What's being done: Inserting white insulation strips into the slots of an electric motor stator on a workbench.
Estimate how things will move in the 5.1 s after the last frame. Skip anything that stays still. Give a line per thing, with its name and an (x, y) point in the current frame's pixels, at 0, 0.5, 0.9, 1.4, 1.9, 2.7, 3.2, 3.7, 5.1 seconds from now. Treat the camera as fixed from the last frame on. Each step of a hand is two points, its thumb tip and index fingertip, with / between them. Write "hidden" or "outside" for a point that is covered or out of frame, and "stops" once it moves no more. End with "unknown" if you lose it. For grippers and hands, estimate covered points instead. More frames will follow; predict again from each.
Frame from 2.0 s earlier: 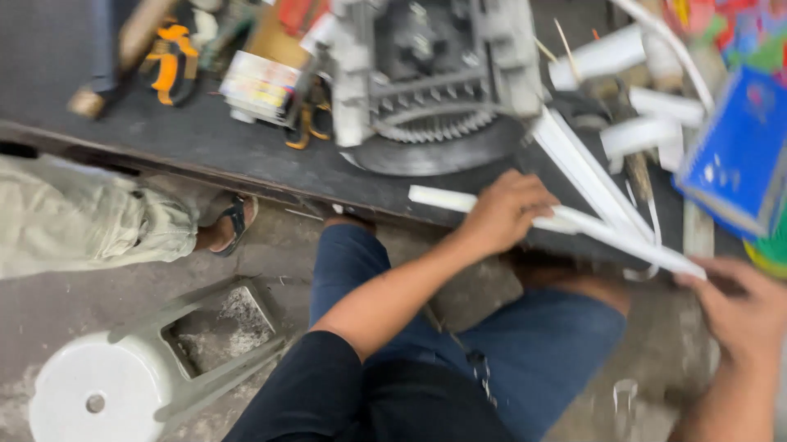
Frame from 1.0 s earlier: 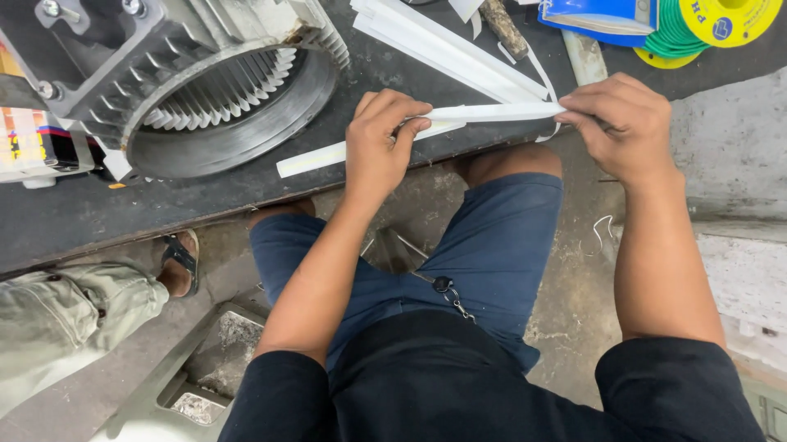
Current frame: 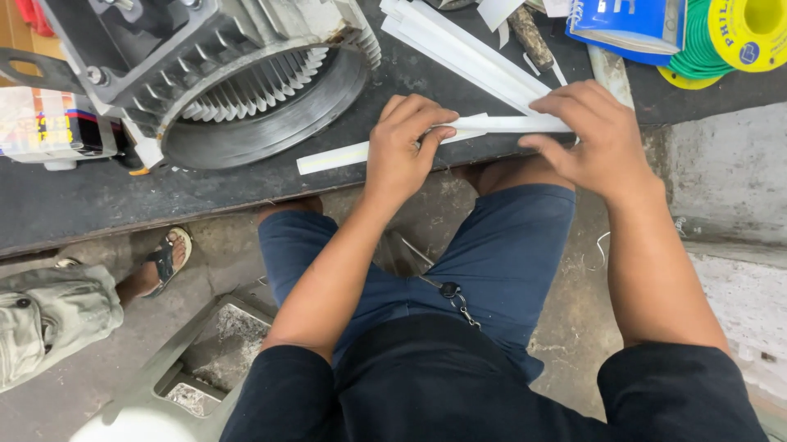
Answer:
white folded insulation strip: (510, 124) (506, 125) (490, 123) (485, 125) (489, 123) (455, 123) (405, 140) (380, 149) (407, 134)
left hand: (451, 124)/(457, 119) (457, 128)/(458, 120) (454, 126)/(458, 115) (450, 126)/(451, 125) (455, 139)/(451, 105) (307, 168)/(305, 150) (306, 166)/(308, 153) (306, 171)/(289, 153) (330, 151)/(345, 151)
right hand: (518, 140)/(533, 107) (504, 125)/(512, 116) (491, 119)/(493, 118) (472, 123)/(473, 122) (470, 122)/(467, 111) (447, 132)/(441, 122) (395, 146)/(390, 136) (368, 158)/(358, 144) (469, 49)/(471, 101)

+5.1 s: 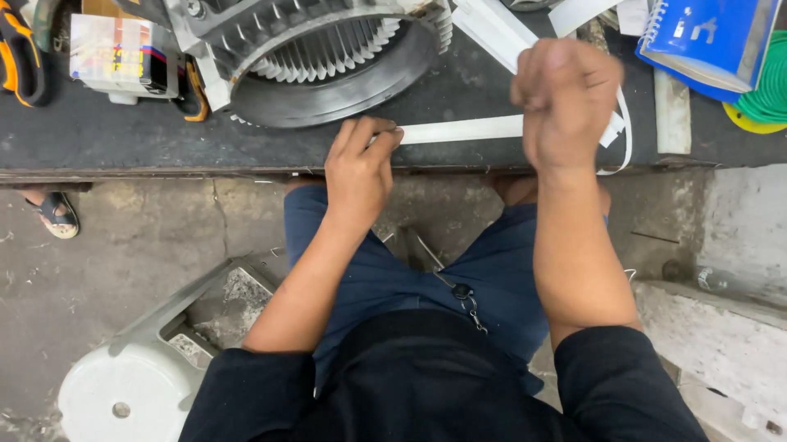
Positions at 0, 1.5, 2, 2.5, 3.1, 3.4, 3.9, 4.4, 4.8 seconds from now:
white folded insulation strip: hidden (520, 61) (521, 62) (510, 82) (509, 105) (501, 106) stops
left hand: (384, 132)/(398, 135) (470, 77)/(475, 66) (472, 80)/(470, 61) (489, 85)/(489, 67) (476, 88)/(481, 76) (479, 91)/(482, 73) (484, 97)/(490, 86) (475, 92)/(488, 75) (472, 87)/(484, 71)
right hand: (553, 51)/(539, 105) (539, 56)/(536, 56) (558, 48)/(547, 50) (545, 87)/(530, 83) (495, 103)/(506, 84) (489, 99)/(493, 90) (495, 98)/(498, 95) (492, 99)/(497, 91) (489, 101)/(498, 90)

